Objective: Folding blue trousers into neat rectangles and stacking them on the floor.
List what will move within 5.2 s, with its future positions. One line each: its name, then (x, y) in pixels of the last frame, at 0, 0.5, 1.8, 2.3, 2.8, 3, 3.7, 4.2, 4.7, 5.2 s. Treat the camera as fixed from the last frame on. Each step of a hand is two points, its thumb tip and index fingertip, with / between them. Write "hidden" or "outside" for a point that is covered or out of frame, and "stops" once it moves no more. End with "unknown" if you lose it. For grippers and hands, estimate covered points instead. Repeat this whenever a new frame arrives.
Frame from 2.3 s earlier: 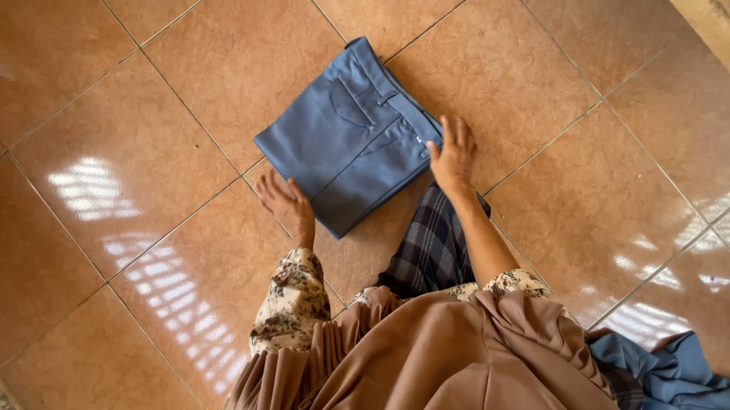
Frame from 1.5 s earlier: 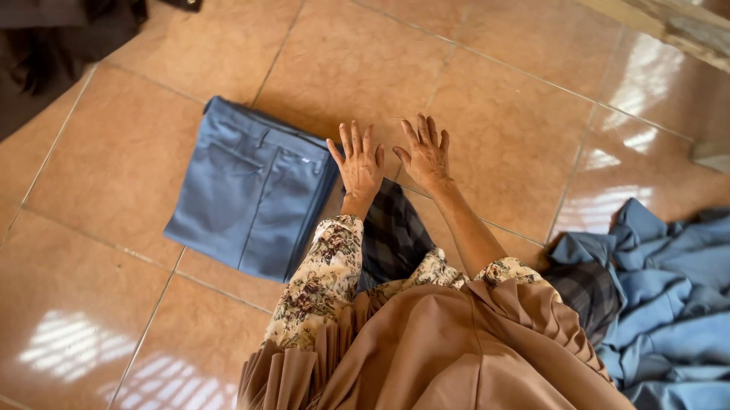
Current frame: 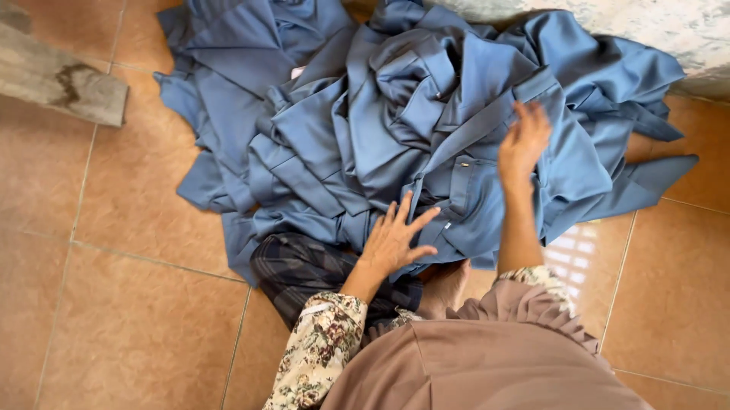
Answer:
blue trousers: (490, 182) (456, 176) (410, 209) (387, 185) (320, 161) (214, 168) (237, 249) (196, 339) (210, 326) (179, 398)
left hand: (434, 252)/(436, 208) (335, 191)/(349, 167) (309, 181)/(296, 151) (275, 184)/(248, 169) (131, 207)/(104, 209) (21, 272)/outside outside outside (209, 371)/(228, 352) outside
right hand: (514, 124)/(511, 104) (526, 92)/(536, 78) (314, 175)/(306, 153) (423, 159)/(439, 153) (404, 105)/(402, 98) (291, 58)/(293, 51) (249, 247)/(252, 244) (220, 367)/(219, 363) (224, 364)/(225, 360) (252, 277)/(249, 273)

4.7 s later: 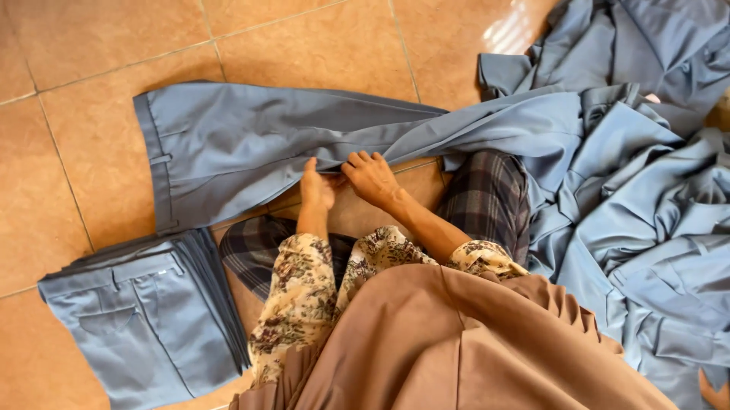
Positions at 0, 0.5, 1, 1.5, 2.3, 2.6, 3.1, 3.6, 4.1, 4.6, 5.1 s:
blue trousers: (359, 134) (298, 144) (269, 132) (288, 152) (296, 150) (340, 152) (304, 155) (295, 153) (364, 136) (352, 141) (349, 145)
left hand: (308, 152)/(323, 157) (180, 156)/(213, 156) (84, 193)/(104, 167) (186, 187)/(181, 201) (335, 173)/(326, 162) (431, 172)/(426, 153) (293, 172)/(312, 176) (314, 197)/(299, 178) (396, 196)/(388, 172) (279, 177)/(295, 195) (305, 202)/(280, 197)
right hand: (347, 171)/(349, 170) (428, 154)/(433, 150) (450, 113)/(436, 107) (426, 163)/(436, 146) (441, 132)/(460, 93) (522, 116)/(565, 54) (359, 168)/(370, 119) (424, 167)/(440, 146) (470, 121)/(477, 91) (343, 178)/(338, 152) (396, 207)/(395, 177)

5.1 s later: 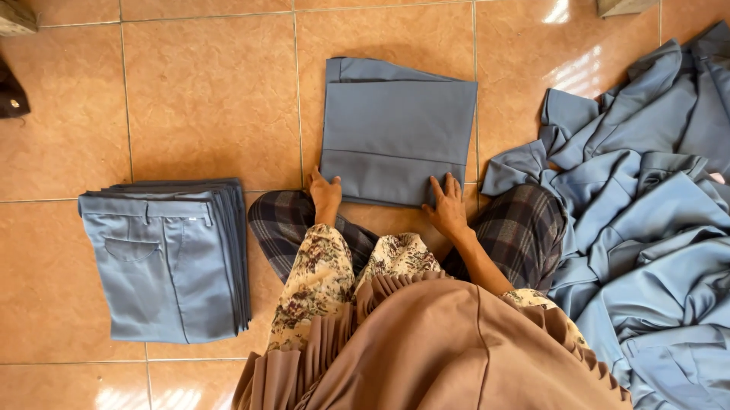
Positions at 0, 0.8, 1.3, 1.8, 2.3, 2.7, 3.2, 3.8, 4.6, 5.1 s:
blue trousers: (397, 134) (386, 151) (353, 118) (413, 137) (410, 142) (395, 160) (395, 165) (168, 202) (162, 264) (158, 275)
left hand: (336, 177)/(313, 166) (350, 191)/(346, 189) (410, 134)/(377, 117) (373, 181)/(348, 188) (384, 188)/(360, 193) (371, 211)/(355, 212) (373, 216)/(360, 210) (150, 295)/(132, 288) (200, 326)/(182, 331) (154, 367)/(115, 385)
right hand: (424, 207)/(432, 179) (421, 215)/(429, 176) (387, 204)/(391, 204) (410, 192)/(395, 197) (432, 181)/(423, 187) (463, 174)/(459, 181) (477, 165)/(473, 167) (232, 118)/(231, 97) (194, 229)/(203, 207) (193, 211)/(193, 191)

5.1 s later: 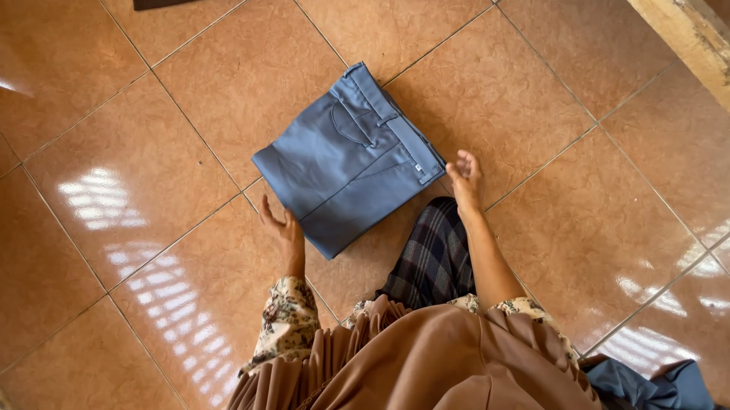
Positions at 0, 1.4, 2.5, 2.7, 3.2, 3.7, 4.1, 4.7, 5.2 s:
left hand: (291, 213)/(264, 194) (497, 201)/(504, 172) outside outside outside outside outside outside outside
right hand: (447, 164)/(460, 152) (502, 204)/(523, 184) outside outside outside outside outside outside outside

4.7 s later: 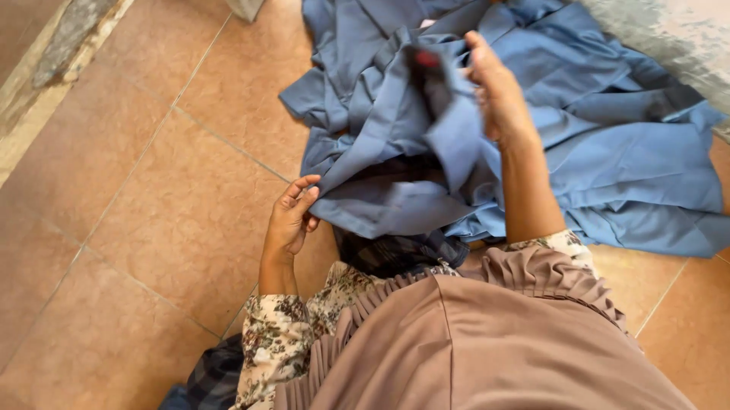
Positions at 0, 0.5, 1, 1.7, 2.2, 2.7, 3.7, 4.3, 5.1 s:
blue trousers: (456, 159) (433, 171) (400, 159) (420, 158) (332, 164) (280, 197) (236, 244) (216, 293) (214, 293)
left hand: (315, 192)/(317, 180) (333, 231)/(319, 227) (311, 208)/(316, 208) (293, 178)/(269, 175) (179, 230)/(161, 241) (175, 331)/(166, 346) (189, 317)/(221, 310) (174, 375)/(195, 381) (203, 350)/(215, 354)
right hand: (480, 56)/(469, 35) (375, 161)/(376, 125) (367, 108)/(362, 92) (330, 208)/(320, 186) (301, 203)/(283, 192) (290, 245)/(272, 239) (265, 270)/(252, 272) (294, 260)/(264, 251) (329, 215)/(328, 199)

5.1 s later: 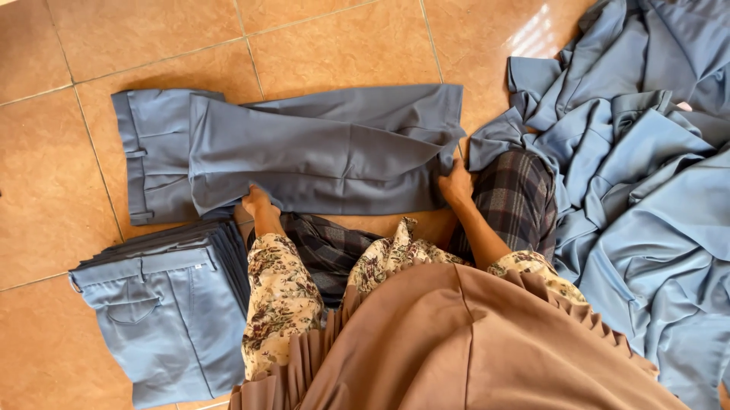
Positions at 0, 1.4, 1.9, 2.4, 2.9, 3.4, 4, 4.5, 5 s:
blue trousers: (302, 150) (310, 141) (303, 145) (295, 143) (272, 142) (341, 151) (298, 162) (296, 165) (380, 140)
left hand: (247, 183)/(248, 193) (255, 192)/(254, 197) (254, 194)/(252, 202) (250, 198)/(233, 211) (275, 182)/(248, 171) (428, 184)/(422, 162) (314, 183)/(332, 184) (330, 202)/(320, 184) (432, 180)/(428, 165)
right hand: (440, 178)/(450, 164) (468, 102)/(477, 82) (469, 125)/(478, 125) (456, 143)/(475, 133) (435, 144)/(449, 134) (586, 111)/(581, 89) (380, 183)/(383, 158) (435, 182)/(450, 163) (484, 125)/(498, 84)

